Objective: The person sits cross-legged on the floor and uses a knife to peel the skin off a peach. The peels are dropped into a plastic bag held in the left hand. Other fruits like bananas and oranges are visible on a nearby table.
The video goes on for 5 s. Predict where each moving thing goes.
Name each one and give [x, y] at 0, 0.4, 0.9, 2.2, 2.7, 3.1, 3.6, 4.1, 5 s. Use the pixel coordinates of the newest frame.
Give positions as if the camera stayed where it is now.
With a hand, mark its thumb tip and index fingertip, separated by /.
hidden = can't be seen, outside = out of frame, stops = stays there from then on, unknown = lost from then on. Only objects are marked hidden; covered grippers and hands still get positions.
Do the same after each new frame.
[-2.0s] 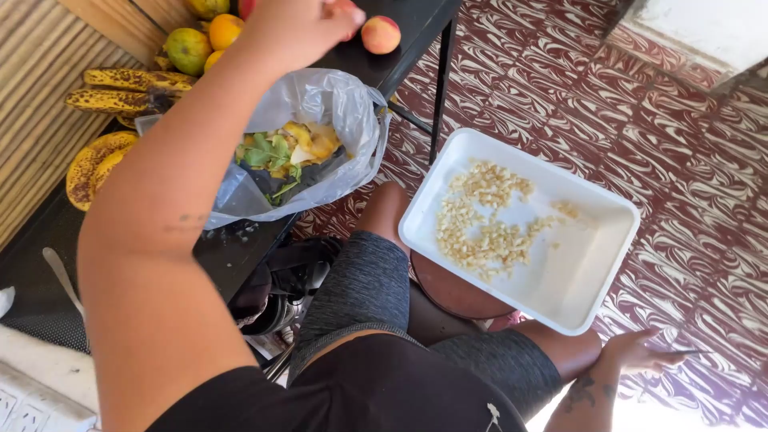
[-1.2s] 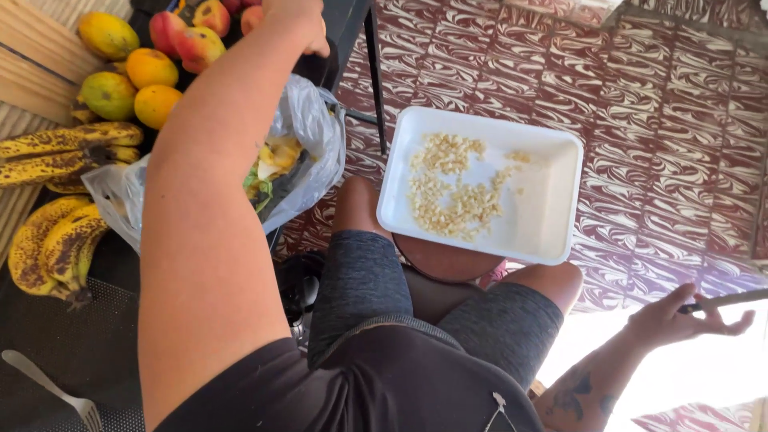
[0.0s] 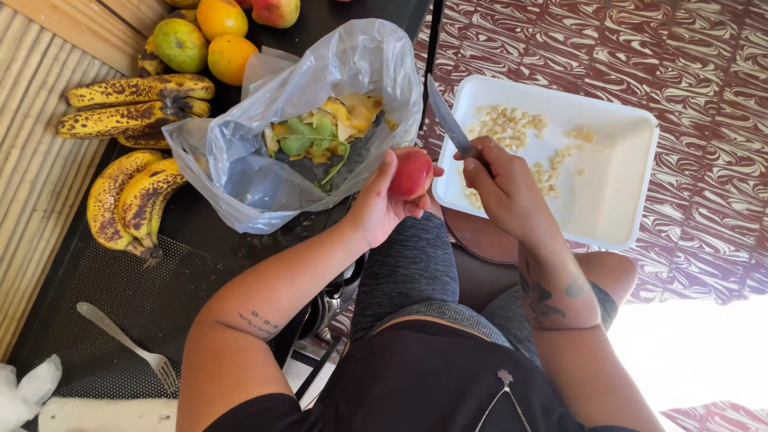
red-yellow peach: [409, 174] [402, 181] [414, 181] [303, 141] [309, 137] [309, 140] [310, 140] [305, 141] [292, 141]
serrated knife with dark handle: [456, 132] [430, 162] [474, 141] [304, 111] [304, 104] [301, 109] [302, 111] [300, 120] [283, 118]
left hand: [392, 146]/[423, 151] [395, 161]/[416, 156] [441, 208]/[419, 157] [325, 153]/[286, 103] [329, 155]/[298, 98] [326, 155]/[297, 97] [329, 155]/[300, 103] [331, 155]/[300, 100] [320, 170]/[304, 107]
right hand: [471, 158]/[459, 164] [407, 206]/[442, 192] [435, 197]/[467, 180] [306, 181]/[334, 129] [305, 174]/[336, 119] [302, 176]/[333, 121] [305, 176]/[340, 129] [301, 170]/[344, 134] [295, 178]/[337, 146]

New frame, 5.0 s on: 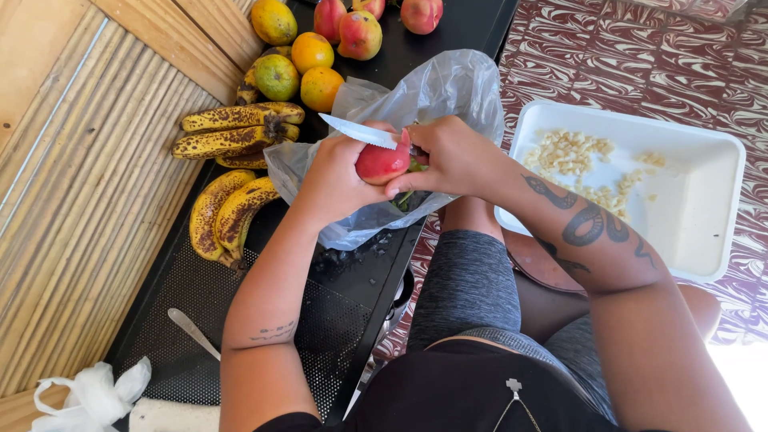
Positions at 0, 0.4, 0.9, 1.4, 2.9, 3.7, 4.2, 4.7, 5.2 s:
red-yellow peach: [382, 160] [379, 159] [378, 156] [382, 153] [360, 139] [384, 160] [383, 156] [382, 155] [377, 151]
serrated knife with dark handle: [377, 138] [375, 148] [379, 125] [378, 116] [396, 72] [382, 145] [378, 150] [376, 131] [370, 129]
left hand: [405, 187]/[398, 128] [400, 193]/[395, 141] [405, 183]/[391, 124] [405, 182]/[385, 127] [380, 171]/[372, 116] [404, 187]/[395, 130] [402, 191]/[394, 131] [403, 179]/[383, 122] [402, 170]/[380, 124]
right hand: [384, 193]/[424, 164] [384, 186]/[419, 164] [388, 155]/[421, 170] [386, 188]/[419, 161] [434, 113]/[425, 103] [384, 196]/[413, 150] [385, 188]/[413, 154] [385, 165]/[431, 157] [381, 178]/[428, 155]

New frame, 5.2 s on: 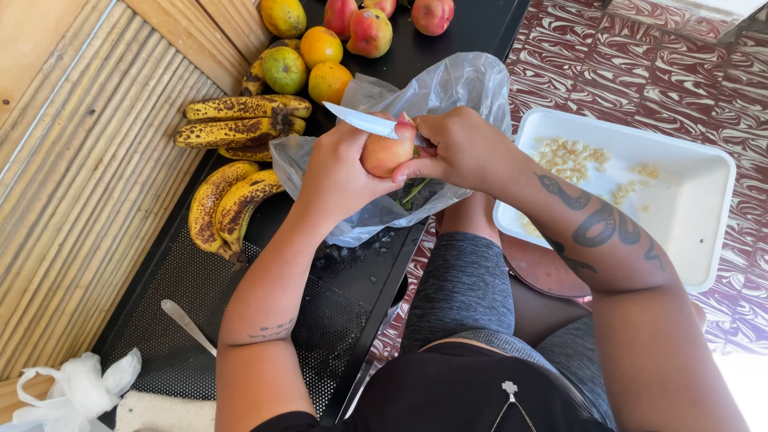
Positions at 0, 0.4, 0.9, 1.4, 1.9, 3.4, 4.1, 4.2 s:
serrated knife with dark handle: [380, 126] [374, 132] [376, 121] [375, 122] [374, 139] [368, 143] [368, 152] [373, 141]
left hand: [410, 169]/[391, 122] [410, 175]/[389, 124] [407, 175]/[388, 123] [404, 186]/[388, 131] [407, 190]/[398, 134] [405, 180]/[390, 123] [402, 180]/[389, 134] [407, 174]/[394, 142]
right hand: [389, 176]/[437, 155] [387, 167]/[431, 149] [386, 155]/[424, 147] [385, 186]/[421, 147] [387, 180]/[423, 149] [383, 179]/[417, 148] [383, 165]/[426, 156] [385, 153]/[429, 158]

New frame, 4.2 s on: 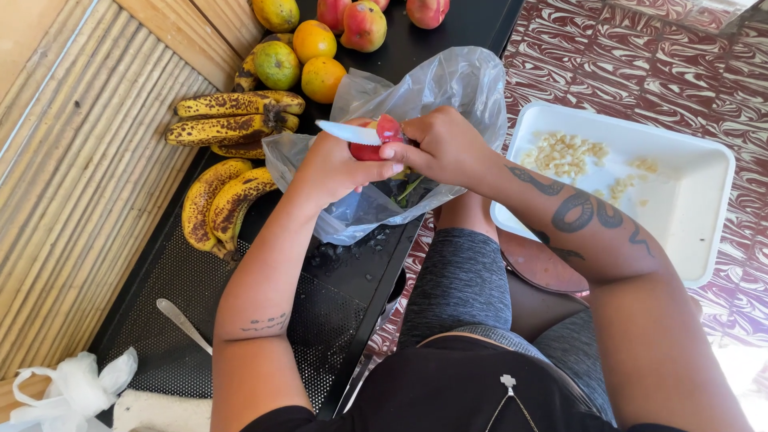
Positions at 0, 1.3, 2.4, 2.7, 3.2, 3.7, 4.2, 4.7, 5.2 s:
red-yellow peach: [372, 142] [386, 151] [387, 148] [388, 154] [387, 153] [390, 157] [389, 158] [389, 155] [386, 151]
serrated knife with dark handle: [366, 137] [390, 129] [390, 136] [391, 139] [391, 147] [391, 136] [391, 141] [387, 146] [385, 129]
left hand: [401, 171]/[388, 138] [400, 180]/[396, 116] [405, 180]/[397, 115] [406, 184]/[398, 125] [410, 183]/[397, 131] [410, 186]/[396, 130] [411, 185]/[398, 132] [411, 186]/[397, 133] [412, 167]/[392, 122]
right hand: [379, 150]/[424, 154] [388, 179]/[419, 140] [388, 176]/[416, 143] [390, 181]/[417, 144] [388, 174]/[414, 143] [391, 189]/[417, 140] [393, 191]/[415, 142] [389, 187]/[416, 148] [389, 159]/[431, 155]

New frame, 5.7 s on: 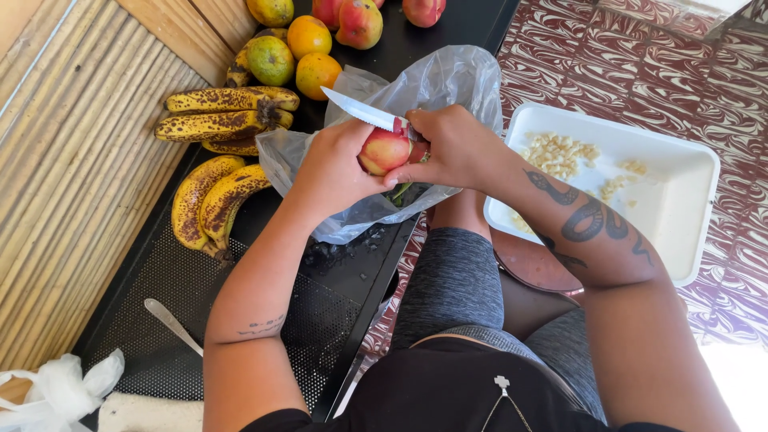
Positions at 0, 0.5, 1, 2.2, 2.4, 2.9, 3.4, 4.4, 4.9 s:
red-yellow peach: [384, 150] [382, 152] [379, 148] [383, 152] [384, 152] [380, 146] [371, 141] [378, 144] [378, 146]
serrated knife with dark handle: [378, 118] [375, 132] [372, 146] [373, 133] [374, 139] [372, 155] [403, 108] [391, 121] [388, 131]
left hand: [397, 177]/[386, 128] [402, 181]/[392, 128] [397, 185]/[386, 131] [397, 177]/[386, 126] [401, 177]/[391, 128] [402, 174]/[382, 131] [389, 168]/[378, 118] [392, 174]/[384, 110] [394, 174]/[390, 114]
right hand: [381, 184]/[423, 149] [384, 184]/[427, 153] [382, 174]/[419, 153] [382, 189]/[413, 147] [384, 187]/[416, 149] [385, 177]/[407, 143] [412, 95]/[429, 147] [385, 173]/[413, 136] [385, 172]/[409, 138]

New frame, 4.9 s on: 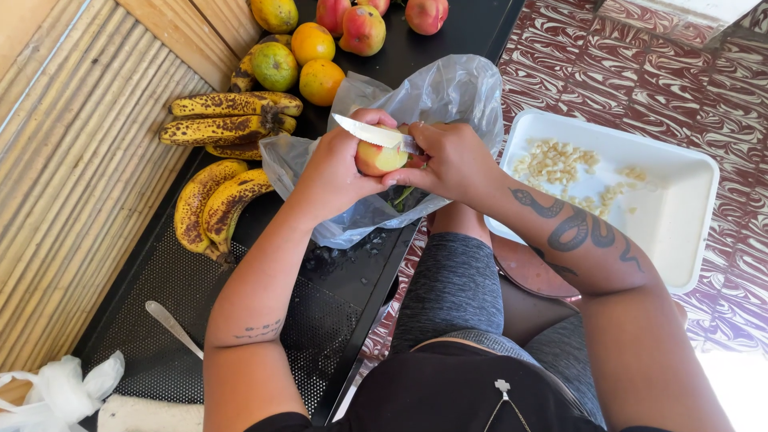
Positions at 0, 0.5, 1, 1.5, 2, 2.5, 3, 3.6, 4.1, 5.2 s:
red-yellow peach: [380, 152] [365, 135] [362, 135] [371, 139] [383, 151] [385, 153] [383, 154] [390, 157] [389, 154] [362, 118]
serrated knife with dark handle: [390, 138] [389, 122] [391, 114] [398, 102] [388, 134] [386, 136] [392, 125] [389, 128] [386, 134] [406, 86]
left hand: [396, 181]/[393, 122] [389, 165]/[367, 104] [383, 160]/[364, 114] [395, 166]/[386, 112] [403, 177]/[398, 119] [404, 179]/[400, 124] [401, 179]/[396, 116] [410, 179]/[396, 129] [411, 169]/[394, 124] [392, 146]/[363, 92]
right hand: [387, 178]/[411, 144] [412, 128]/[426, 147] [413, 135]/[410, 124] [411, 152]/[423, 139] [384, 178]/[415, 146] [387, 177]/[413, 146] [398, 155]/[421, 162] [387, 186]/[430, 160] [388, 175]/[431, 165] [431, 141]/[438, 134]

